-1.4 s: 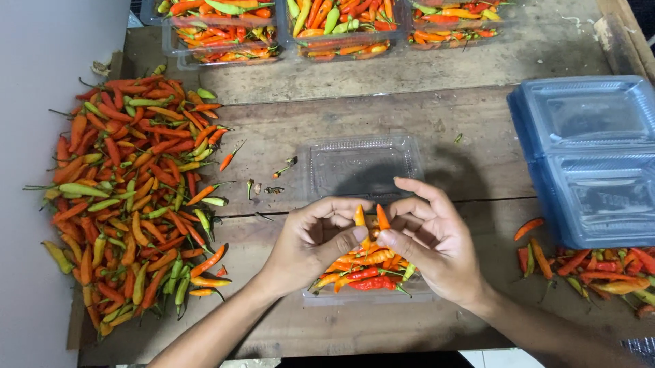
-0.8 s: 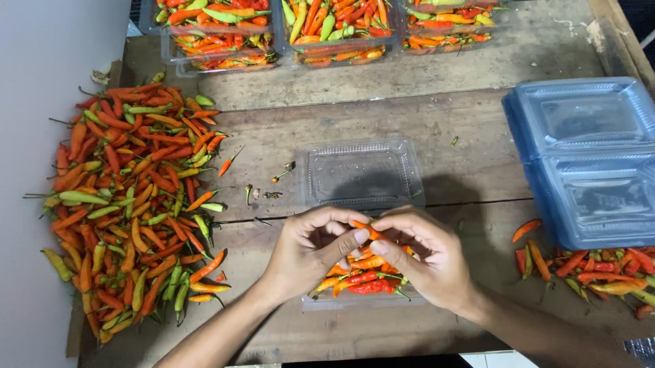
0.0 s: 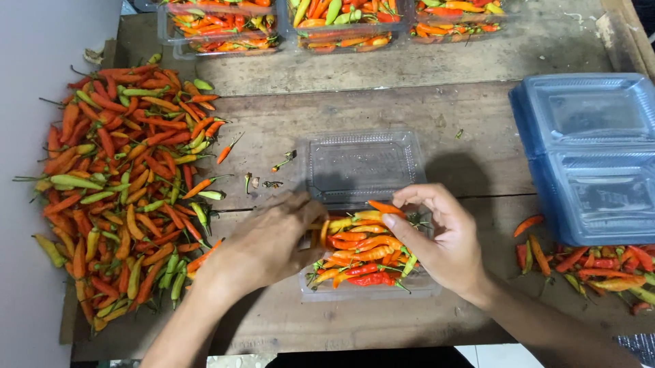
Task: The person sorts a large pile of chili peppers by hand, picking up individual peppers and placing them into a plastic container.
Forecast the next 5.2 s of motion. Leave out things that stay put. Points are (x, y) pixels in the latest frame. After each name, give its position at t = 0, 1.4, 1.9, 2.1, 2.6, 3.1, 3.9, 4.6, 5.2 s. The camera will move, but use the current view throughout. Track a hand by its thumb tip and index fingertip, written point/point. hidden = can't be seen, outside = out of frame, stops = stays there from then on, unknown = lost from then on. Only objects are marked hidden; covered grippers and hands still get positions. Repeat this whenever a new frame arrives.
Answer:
bunch of small orange chili peppers: (214, 130) (214, 130) (215, 130) (222, 132) (244, 138) (275, 146) (354, 221) (370, 224) (373, 222)
left hand: (328, 253)/(326, 227) (241, 172)/(257, 152) (221, 153)/(227, 135) (215, 146)/(218, 140) (221, 148)/(222, 138) (268, 149)/(279, 128) (349, 205)/(368, 205) (359, 222)/(360, 216) (365, 225)/(370, 209)
right hand: (389, 218)/(397, 198) (375, 231)/(376, 230) (378, 230)/(381, 237) (379, 230)/(381, 237) (383, 232)/(383, 239) (387, 231)/(378, 224) (386, 232)/(364, 224) (392, 231)/(386, 213) (385, 240)/(388, 211)

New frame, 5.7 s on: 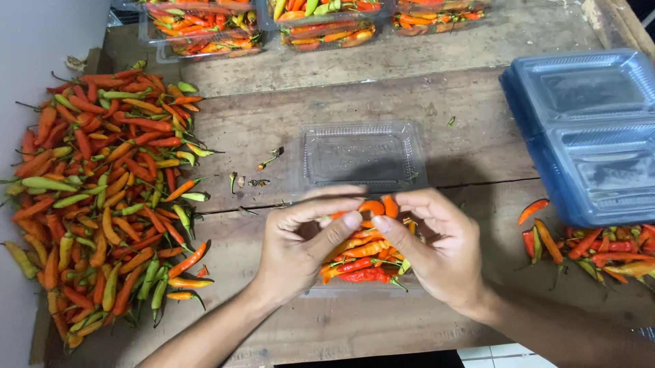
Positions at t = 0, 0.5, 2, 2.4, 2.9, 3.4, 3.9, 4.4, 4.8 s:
bunch of small orange chili peppers: (372, 209) (368, 216) (409, 178) hidden hidden hidden hidden hidden hidden
yellow-green chili pepper: hidden hidden hidden hidden hidden (186, 161) (186, 161) (186, 161) (243, 186)
pale green chili pepper: (194, 196) (194, 196) (194, 196) (194, 196) (194, 196) (194, 196) (206, 214) (211, 208) (251, 208)
left hand: (355, 223)/(359, 206) (345, 212)/(345, 180) (315, 227)/(308, 236) (320, 232)/(302, 225) (289, 218)/(284, 204) (201, 216)/(193, 184) (182, 223)/(195, 208) (179, 222)/(206, 216) (215, 194)/(224, 193)
right hand: (382, 227)/(392, 204) (374, 231)/(374, 212) (407, 193)/(409, 184) (395, 219)/(407, 226) (401, 209)/(412, 215) (396, 213)/(389, 196) (393, 215)/(388, 206) (390, 214)/(386, 210) (389, 216)/(385, 212)

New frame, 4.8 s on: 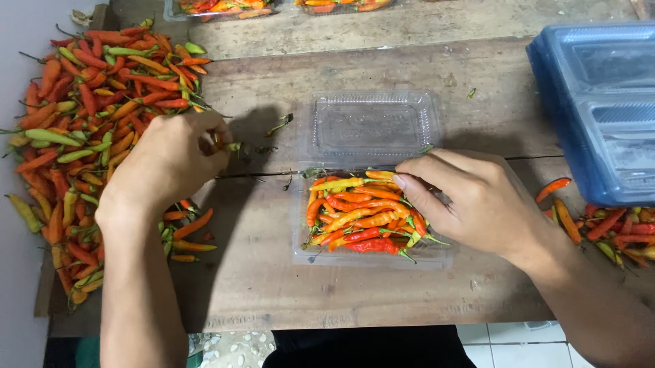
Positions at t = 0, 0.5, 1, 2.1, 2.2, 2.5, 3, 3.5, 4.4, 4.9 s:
yellow-green chili pepper: (250, 145) (352, 189) (374, 192) hidden hidden hidden hidden hidden hidden hidden
pale green chili pepper: (258, 171) (333, 168) (350, 157) (357, 174) (360, 183) (389, 179) (401, 170) (419, 168) (431, 200) (431, 200)
slender orange chili pepper: hidden (311, 166) (328, 166) (326, 225) (330, 229) (340, 206) (355, 168) (343, 164) (314, 201) (314, 201)
left hand: (220, 155)/(229, 154) (341, 186)/(330, 170) (353, 178)/(348, 137) (356, 186)/(355, 188) (365, 196)/(366, 197) (359, 189)/(365, 189) (347, 172)/(359, 162) (347, 170)/(351, 159) (204, 144)/(228, 104) (176, 145)/(216, 105)
right hand: (402, 179)/(398, 176) (367, 231)/(375, 182) (394, 200)/(395, 189) (382, 200)/(381, 154) (384, 207)/(376, 178) (408, 184)/(405, 166) (427, 171)/(421, 187) (438, 156)/(449, 154) (440, 149)/(435, 141) (434, 154)/(429, 146)

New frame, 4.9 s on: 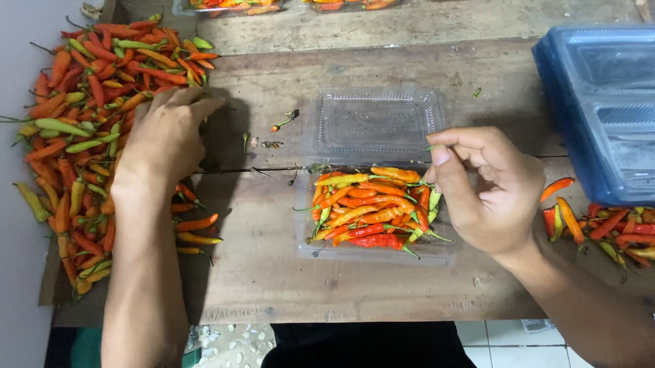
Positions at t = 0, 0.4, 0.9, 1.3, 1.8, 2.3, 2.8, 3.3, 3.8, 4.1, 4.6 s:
yellow chili pepper: hidden hidden hidden hidden hidden (322, 142) (374, 169) (391, 169) (396, 164) stops
curved orange-red chili pepper: hidden hidden hidden hidden hidden (327, 141) (333, 147) (339, 153) (383, 227) (367, 212) (366, 192)
bunch of green and red chili peppers: hidden hidden (206, 113) (210, 111) (207, 102) (277, 110) (340, 156) (292, 122) (357, 182) (339, 164) (333, 154)
left hand: (182, 139)/(222, 100) (175, 124)/(197, 111) (188, 121)/(201, 111) (190, 118)/(208, 103) (178, 112)/(190, 99) (297, 127)/(291, 95) (356, 170)/(356, 155) (311, 134)/(312, 115) (367, 201)/(388, 185) (354, 186)/(377, 160) (351, 169)/(367, 149)
right hand: (440, 150)/(435, 142) (441, 154)/(436, 144) (441, 153)/(437, 144) (441, 153)/(437, 144) (444, 152)/(439, 144) (390, 190)/(395, 156) (377, 194)/(385, 175) (403, 189)/(392, 166) (399, 187)/(400, 180) (457, 129)/(455, 155) (424, 145)/(465, 183)

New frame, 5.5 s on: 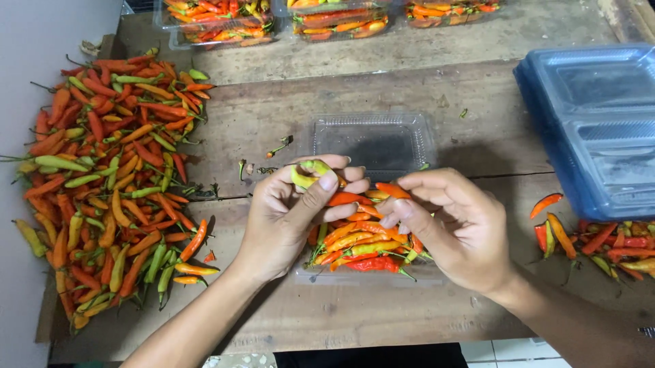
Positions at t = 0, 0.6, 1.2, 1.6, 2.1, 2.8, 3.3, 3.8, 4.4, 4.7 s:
curved orange-red chili pepper: (394, 191) (422, 171) hidden hidden hidden hidden hidden hidden hidden hidden
bunch of green and red chili peppers: (310, 174) (318, 195) (319, 199) (352, 211) (313, 197) (324, 203) (331, 207) (365, 218) hidden hidden
left hand: (333, 181)/(346, 164) (338, 184)/(354, 196) (336, 184)/(354, 193) (346, 194)/(364, 203) (348, 199)/(357, 176) (362, 207)/(349, 217) (320, 199)/(345, 172) (359, 213)/(385, 187) (366, 244)/(387, 217) (384, 249)/(392, 225)
right hand: (401, 209)/(401, 187) (428, 183)/(411, 147) (406, 200)/(421, 218) (408, 196)/(414, 203) (386, 210)/(378, 180) (404, 194)/(401, 180) (403, 204)/(409, 202) (393, 233)/(388, 208) (390, 258)/(409, 254) (385, 270)/(386, 262)

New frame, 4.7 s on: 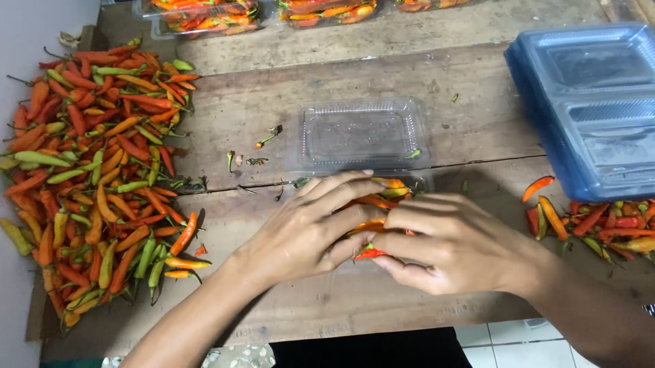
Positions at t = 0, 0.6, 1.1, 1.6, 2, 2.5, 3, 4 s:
pair of orange and yellow chili peppers: (185, 249) (185, 249) (197, 238) (206, 230) (77, 256) (24, 237) (325, 173) (329, 182)
orange chili pepper with green stem: hidden hidden hidden hidden hidden (142, 235) (374, 217) (421, 178)
left hand: (373, 236)/(382, 212) (206, 285)/(207, 233) (184, 266)/(202, 223) (190, 261)/(200, 220) (103, 261)/(75, 232) (34, 246)/(40, 212) (325, 189)/(338, 151) (345, 199)/(341, 187)
right hand: (375, 258)/(376, 249) (382, 262)/(392, 253) (380, 259)/(393, 254) (377, 254)/(397, 255) (375, 255)/(387, 253) (370, 261)/(363, 245) (388, 231)/(387, 212) (438, 188)/(417, 165)

